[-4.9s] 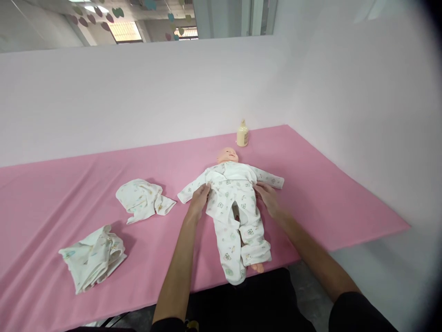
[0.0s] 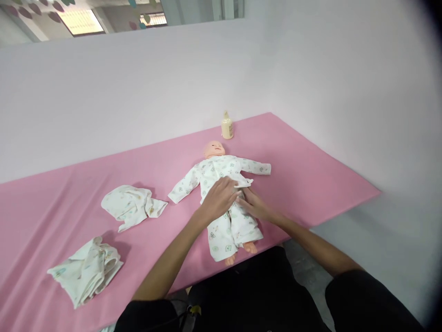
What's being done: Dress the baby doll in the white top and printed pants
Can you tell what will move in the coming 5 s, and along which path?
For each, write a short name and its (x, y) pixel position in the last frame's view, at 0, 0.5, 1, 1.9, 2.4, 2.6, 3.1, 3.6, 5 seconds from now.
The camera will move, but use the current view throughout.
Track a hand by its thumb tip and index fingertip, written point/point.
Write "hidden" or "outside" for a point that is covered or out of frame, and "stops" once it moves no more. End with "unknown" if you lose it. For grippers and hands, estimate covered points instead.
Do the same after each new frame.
left hand: (239, 192)/(238, 190) (220, 267)/(218, 244) (214, 263)/(218, 258) (199, 204)/(201, 197) (209, 208)/(213, 205) (205, 211)/(205, 204) (209, 202)/(207, 195) (206, 202)/(207, 196) (209, 197)/(208, 199)
right hand: (238, 199)/(232, 186) (260, 241)/(252, 225) (265, 248)/(253, 242) (243, 195)/(238, 188) (244, 201)/(241, 206) (249, 198)/(244, 194) (249, 191)/(253, 196) (250, 196)/(249, 200) unknown

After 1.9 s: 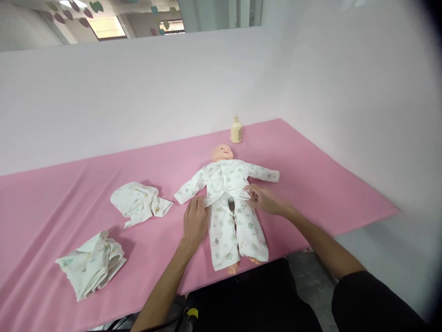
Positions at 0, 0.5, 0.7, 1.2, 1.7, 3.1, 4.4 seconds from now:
left hand: (205, 207)/(207, 199) (215, 211)/(220, 209) (211, 214)/(211, 207) (214, 206)/(213, 198) (212, 206)/(213, 199) (215, 200)/(214, 202) (218, 203)/(221, 205)
right hand: (250, 201)/(245, 193) (251, 207)/(248, 212) (256, 204)/(251, 200) (256, 197)/(260, 202) (256, 202)/(255, 207) unknown

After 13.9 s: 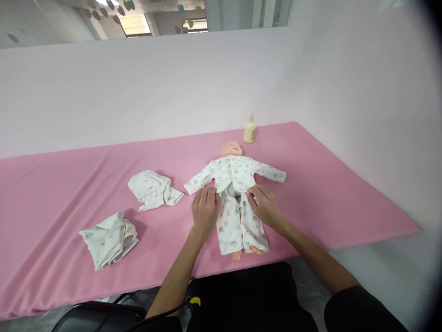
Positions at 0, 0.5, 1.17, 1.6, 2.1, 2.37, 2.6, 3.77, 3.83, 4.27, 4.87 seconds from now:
left hand: (215, 195)/(217, 193) (210, 205)/(209, 200) (219, 202)/(220, 198) (226, 204)/(233, 205) (232, 200)/(234, 203) (236, 198)/(232, 202) (237, 188)/(233, 191) (224, 160)/(224, 162) (224, 160)/(224, 161) (223, 162)/(224, 163) (232, 168)/(231, 171)
right hand: (248, 193)/(246, 197) (263, 204)/(259, 194) (254, 203)/(257, 203) (227, 160)/(231, 160) (231, 163)/(229, 160) (233, 161)/(230, 160) (233, 160)/(230, 161) unknown

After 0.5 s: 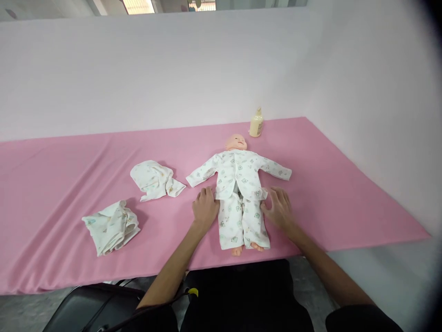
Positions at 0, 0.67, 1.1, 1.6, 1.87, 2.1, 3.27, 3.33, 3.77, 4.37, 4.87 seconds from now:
left hand: (212, 199)/(211, 194) (221, 197)/(223, 193) (229, 199)/(235, 201) (235, 195)/(236, 199) (239, 193)/(235, 197) (241, 184)/(236, 186) (228, 154)/(228, 155) (228, 154)/(228, 155) (227, 156)/(228, 157) (237, 163)/(235, 165) (232, 159)/(231, 164)
right hand: (266, 200)/(263, 191) (258, 199)/(260, 199) (232, 154)/(235, 154) (235, 157)/(233, 154) (238, 155)/(234, 154) (238, 154)/(234, 155) unknown

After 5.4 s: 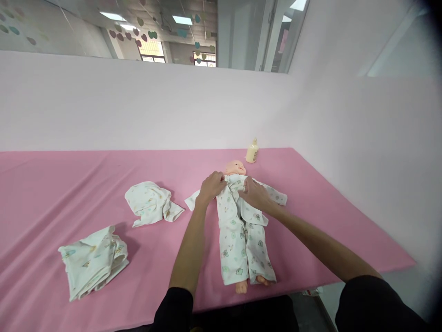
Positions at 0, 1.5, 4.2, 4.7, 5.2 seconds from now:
left hand: (223, 181)/(222, 183) (210, 176)/(209, 180) (197, 186)/(195, 191) (195, 179)/(195, 185) (197, 175)/(194, 181)
right hand: (243, 191)/(246, 188) (220, 189)/(217, 186) (205, 187)/(204, 180) (200, 189)/(199, 183) (285, 182)/(289, 191)

